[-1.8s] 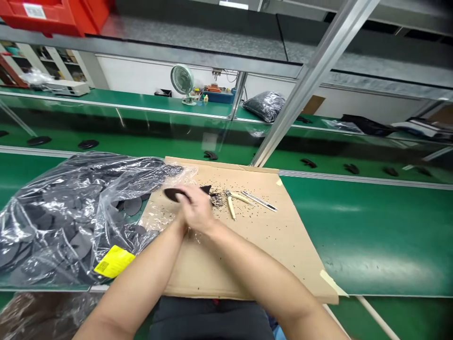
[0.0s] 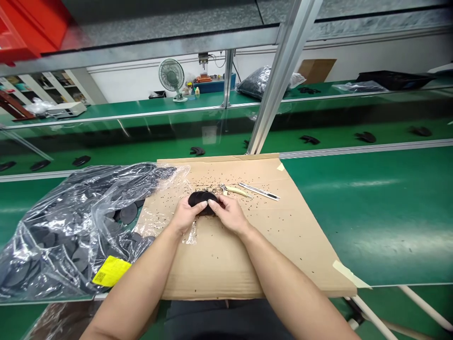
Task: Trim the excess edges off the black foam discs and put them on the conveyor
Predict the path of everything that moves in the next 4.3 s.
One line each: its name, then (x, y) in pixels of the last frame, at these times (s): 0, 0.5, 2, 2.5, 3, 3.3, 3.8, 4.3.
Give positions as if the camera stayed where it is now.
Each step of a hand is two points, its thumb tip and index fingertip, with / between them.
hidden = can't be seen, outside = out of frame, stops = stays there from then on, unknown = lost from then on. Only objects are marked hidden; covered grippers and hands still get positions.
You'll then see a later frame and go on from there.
cream-handled cutting pliers: (231, 190) (231, 190) (209, 199) (209, 198) (222, 199) (220, 204) (219, 206) (225, 201)
curved black foam piece: (203, 202) (207, 208) (191, 193) (192, 193) (197, 195) (203, 199) (204, 200) (204, 205)
black foam disc: (202, 199) (205, 204) (191, 193) (192, 193) (197, 195) (203, 199) (204, 200) (204, 205)
left hand: (207, 203)/(207, 195) (210, 208)/(209, 202) (189, 192)/(193, 192) (191, 192)/(194, 191) (194, 195)/(199, 195) (201, 199)/(206, 199) (203, 198)/(207, 200) (203, 199)/(208, 192)
right hand: (209, 201)/(210, 202) (208, 207)/(220, 218) (208, 205)/(207, 191) (213, 201)/(209, 192) (214, 200)/(214, 196) (211, 203)/(210, 200) (212, 203)/(210, 202) (214, 201)/(215, 198)

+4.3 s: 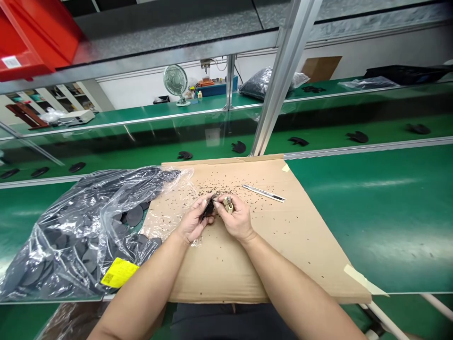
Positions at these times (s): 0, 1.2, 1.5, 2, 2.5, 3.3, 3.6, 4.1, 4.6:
cream-handled cutting pliers: (229, 204) (222, 209) (212, 216) (212, 210) (211, 207) (211, 206) (211, 207) (231, 198) (227, 207)
curved black foam piece: (208, 208) (205, 199) (200, 206) (197, 204) (199, 203) (199, 204) (200, 204) (204, 200) (207, 203)
black foam disc: (208, 208) (205, 199) (200, 206) (197, 204) (199, 203) (199, 204) (200, 204) (204, 200) (207, 203)
left hand: (207, 202)/(212, 195) (201, 196)/(203, 195) (200, 195)/(201, 191) (200, 195)/(202, 194) (201, 194)/(201, 195) (201, 195)/(202, 194) (201, 196)/(202, 195) (208, 202)/(203, 192) (206, 204)/(201, 195)
right hand: (217, 203)/(219, 201) (216, 207)/(214, 206) (211, 216)/(204, 212) (212, 212)/(210, 203) (216, 211)/(212, 203) (219, 210)/(213, 205) (220, 211)/(213, 207) (220, 199)/(219, 194) (226, 208)/(219, 208)

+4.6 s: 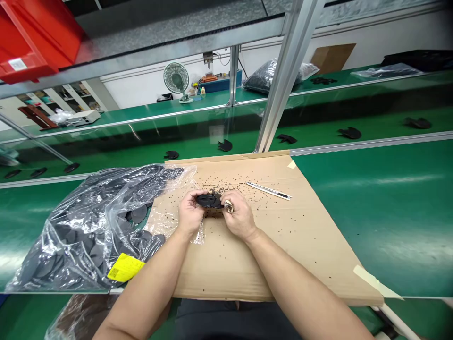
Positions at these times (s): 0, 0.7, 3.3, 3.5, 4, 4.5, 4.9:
cream-handled cutting pliers: (229, 205) (243, 194) (227, 194) (234, 195) (221, 197) stops
curved black foam piece: (210, 201) (183, 176) hidden hidden hidden hidden hidden
black foam disc: (210, 201) (183, 176) hidden hidden hidden hidden hidden
curved black foam piece: hidden hidden hidden (212, 194) (201, 190) stops
left hand: (208, 202)/(203, 192) (182, 171)/(178, 165) unknown
right hand: (228, 206)/(221, 206) (231, 189)/(237, 186) (221, 193)/(222, 192) (226, 195)/(224, 194) (221, 200)/(220, 191) stops

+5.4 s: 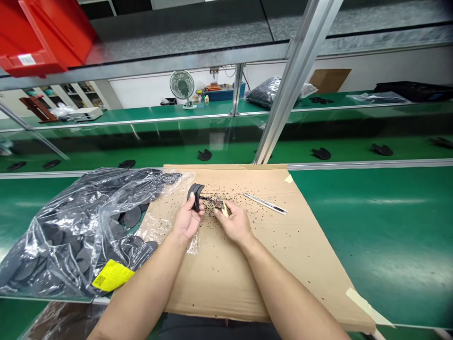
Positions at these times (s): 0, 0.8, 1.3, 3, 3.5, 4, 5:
cream-handled cutting pliers: (222, 207) (220, 210) (219, 209) (232, 201) (214, 194) (195, 188) (234, 204)
curved black foam piece: (195, 196) (198, 197) (197, 200) (198, 193) (198, 194) (202, 198) (211, 209)
black foam disc: hidden hidden hidden hidden hidden (179, 192) (210, 205)
left hand: (195, 194)/(196, 194) (198, 197)/(199, 196) (199, 198)/(199, 192) (198, 193)/(193, 188) (181, 189)/(180, 191) unknown
right hand: (215, 209)/(215, 209) (216, 211)/(214, 211) (216, 213)/(213, 207) (216, 201)/(220, 199) (132, 218)/(121, 220) (180, 192)/(181, 186) (220, 205)/(224, 200)

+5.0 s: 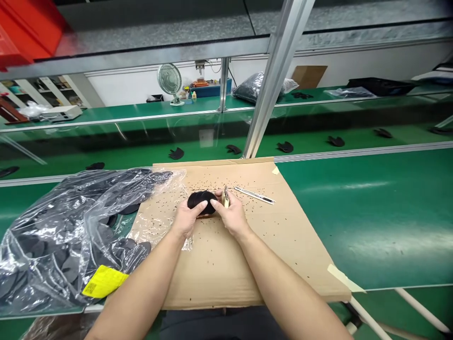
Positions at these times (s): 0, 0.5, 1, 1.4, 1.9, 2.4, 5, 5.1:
cream-handled cutting pliers: (226, 197) (225, 199) (216, 208) (216, 209) (227, 197) (224, 198) (212, 203) (215, 201)
curved black foam piece: (203, 205) (204, 206) (203, 205) (204, 205) (162, 160) (147, 160) hidden hidden
black foam disc: (202, 201) (203, 203) (203, 205) (204, 205) (162, 160) (147, 160) hidden hidden
left hand: (207, 201)/(205, 193) (208, 203)/(206, 195) (203, 198)/(205, 203) (205, 201)/(207, 204) (160, 159)/(157, 157) (172, 157)/(158, 155) unknown
right hand: (212, 200)/(216, 194) (209, 203)/(215, 200) (209, 209)/(205, 204) (210, 208)/(206, 206) (217, 193)/(218, 195) (215, 195)/(216, 198) (204, 208)/(206, 198) (207, 206)/(209, 196)

